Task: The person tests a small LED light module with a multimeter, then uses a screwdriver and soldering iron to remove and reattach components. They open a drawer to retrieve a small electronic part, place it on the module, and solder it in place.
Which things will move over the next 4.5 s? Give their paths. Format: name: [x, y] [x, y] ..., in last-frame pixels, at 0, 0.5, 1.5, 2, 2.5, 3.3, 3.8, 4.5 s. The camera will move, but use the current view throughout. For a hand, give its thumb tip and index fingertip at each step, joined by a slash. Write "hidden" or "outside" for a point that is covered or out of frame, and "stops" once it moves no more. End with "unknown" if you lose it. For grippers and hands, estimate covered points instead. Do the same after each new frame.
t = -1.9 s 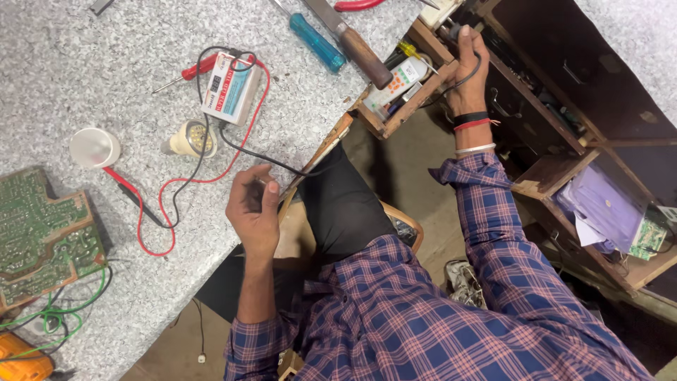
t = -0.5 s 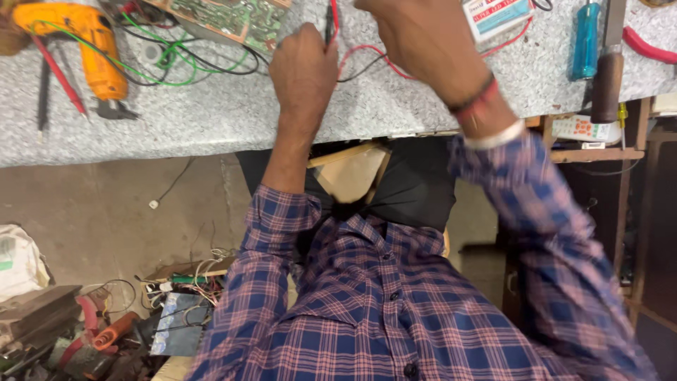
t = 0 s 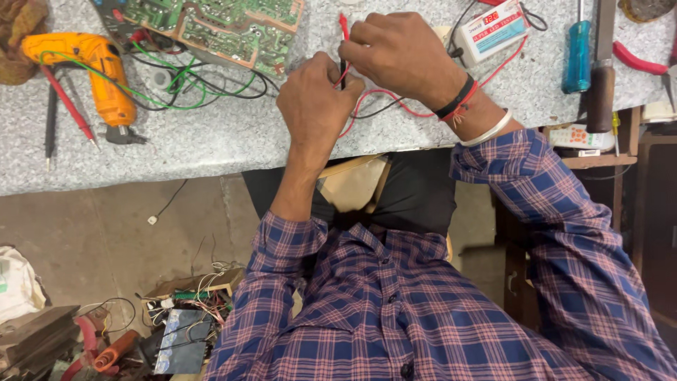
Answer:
LED bulb module: [443, 35] [443, 35] [443, 35] [424, 35] [405, 35] [394, 73] [392, 64] [413, 61]
red test probe: [345, 32] [537, 36] [466, 82] [521, 63] [444, 44] [441, 49] [418, 61] [435, 50]
black test probe: [343, 72] [405, 73] [407, 44] [384, 32] [361, 20] [371, 13] [359, 15] [371, 60]
left hand: [354, 80]/[330, 80] [393, 113]/[381, 79] [397, 64]/[392, 54] [465, 13]/[456, 14] outside [372, 27]/[362, 20] [346, 44]/[354, 27] [368, 63]/[366, 54]
right hand: [354, 56]/[356, 49] [536, 56]/[542, 50] [455, 78]/[458, 68] [518, 75]/[524, 55] [406, 70]/[451, 23] [412, 76]/[438, 39] [385, 106]/[415, 57] [387, 92]/[431, 46]

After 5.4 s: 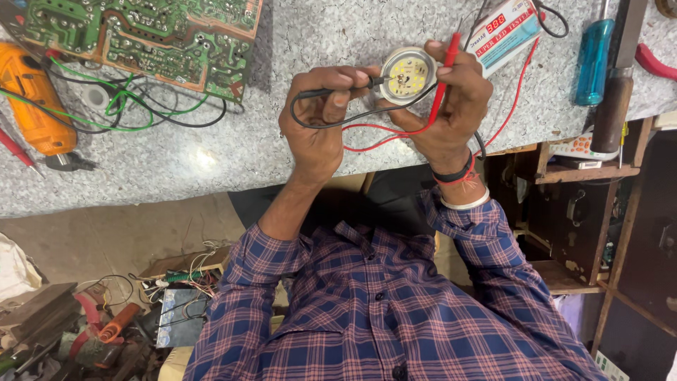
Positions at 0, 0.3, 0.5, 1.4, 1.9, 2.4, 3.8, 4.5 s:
LED bulb module: [407, 76] [409, 76] [410, 77] [400, 66] [404, 75] [408, 93] [416, 99] [415, 98]
red test probe: [445, 72] [447, 70] [450, 68] [446, 65] [447, 77] [456, 103] [461, 133] [456, 128]
black test probe: [344, 88] [347, 99] [350, 99] [346, 89] [353, 80] [360, 98] [362, 122] [360, 121]
left hand: [343, 98]/[347, 83] [360, 106]/[354, 92] [362, 108]/[357, 94] [366, 92]/[362, 85] [366, 88]/[363, 80] [377, 106]/[374, 100] [386, 116]/[387, 112] [383, 118]/[384, 114]
right hand: [380, 105]/[440, 71] [379, 108]/[442, 73] [378, 109]/[443, 71] [374, 108]/[439, 60] [383, 107]/[440, 80] [437, 124]/[456, 100] [443, 115]/[451, 117] [441, 115]/[451, 114]

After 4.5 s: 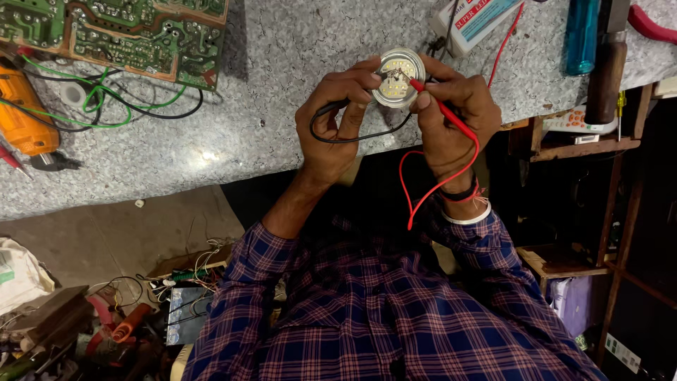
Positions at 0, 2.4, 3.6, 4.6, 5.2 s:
LED bulb module: [398, 78] [396, 2] [338, 76] [348, 71] [342, 68]
black test probe: [338, 104] [555, 71] stops
left hand: [365, 101]/[366, 96] [414, 2]/outside [352, 94]/[337, 48] [356, 85]/[346, 36] [354, 85]/[338, 33]
right hand: [425, 95]/[437, 93] outside [461, 72]/[476, 37] unknown

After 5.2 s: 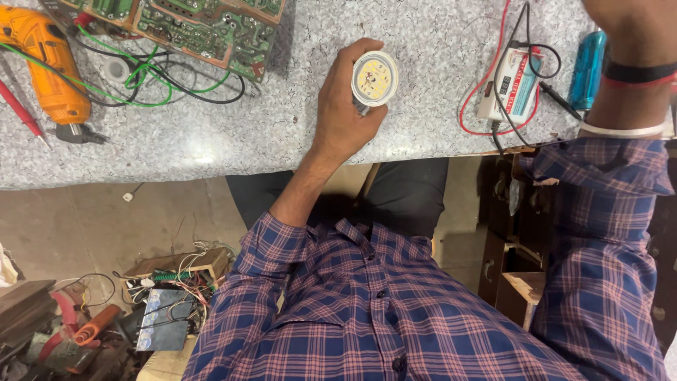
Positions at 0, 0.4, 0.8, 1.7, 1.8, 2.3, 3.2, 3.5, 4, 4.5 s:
LED bulb module: [373, 79] [370, 82] [371, 83] [375, 87] stops
red-handled screwdriver: hidden hidden [437, 32] [439, 36] [442, 52] [447, 50] [443, 49] [443, 43] stops
left hand: [381, 97]/[376, 47] [394, 97]/[363, 43] [397, 96]/[377, 49] [397, 95]/[381, 62] [397, 99]/[383, 64] [392, 100]/[381, 70] stops

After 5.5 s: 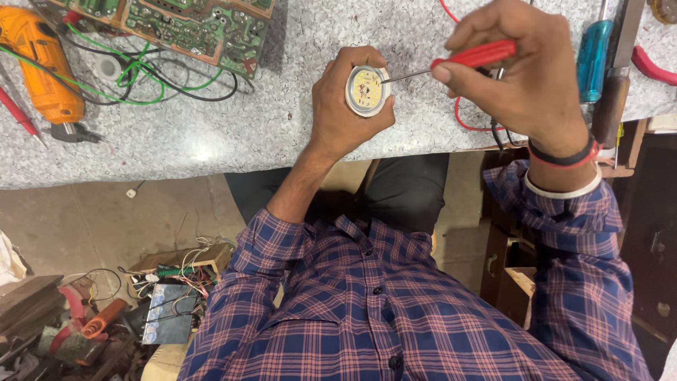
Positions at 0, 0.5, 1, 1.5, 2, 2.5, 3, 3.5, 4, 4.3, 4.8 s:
LED bulb module: [366, 90] [368, 98] [352, 69] [336, 39] [352, 49] [360, 53] [362, 54] [362, 54] [360, 47] stops
red-handled screwdriver: [463, 60] [494, 57] [501, 37] [465, 59] [424, 67] [428, 69] [428, 71] [424, 74] [423, 61] [417, 61] [425, 55]
left hand: [390, 101]/[377, 63] [394, 107]/[381, 70] [336, 45]/outside [369, 65]/[349, 14] [367, 64]/[364, 28] [367, 67]/[372, 36] [371, 65]/[371, 36] [371, 64]/[372, 31] [371, 59]/[368, 20] stops
right hand: [441, 66]/[457, 46] [481, 47]/[492, 47] [492, 29]/[502, 30] [448, 56]/[463, 47] [417, 58]/[420, 65] [425, 56]/[427, 66] [419, 61]/[423, 70] [410, 69]/[419, 65] [407, 63]/[413, 62] [416, 53]/[422, 63] [415, 52]/[416, 52]

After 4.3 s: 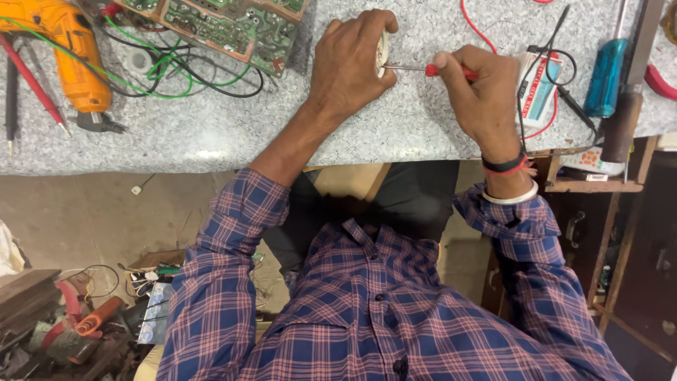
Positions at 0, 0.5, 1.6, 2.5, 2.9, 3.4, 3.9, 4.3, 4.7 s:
LED bulb module: [382, 54] [381, 53] [378, 51] [375, 56] [373, 59] [378, 84] [378, 82] [378, 79] [377, 74]
red-handled screwdriver: [436, 70] [444, 64] [480, 41] [467, 81] [466, 70] [462, 108] [444, 131] [451, 128] [438, 135]
left hand: [391, 65]/[393, 24] [390, 68]/[391, 26] [389, 63]/[391, 22] [367, 50]/outside [407, 93]/[402, 37] [406, 102]/[399, 62] [409, 98]/[398, 58] [411, 99]/[399, 56] [410, 93]/[394, 48]
right hand: [435, 61]/[440, 71] [435, 61]/[436, 61] [471, 33]/[471, 43] [501, 39]/[473, 50] [504, 64]/[476, 63] [448, 106]/[454, 96] [417, 131]/[423, 122] [422, 124]/[432, 116] [413, 126]/[419, 122]

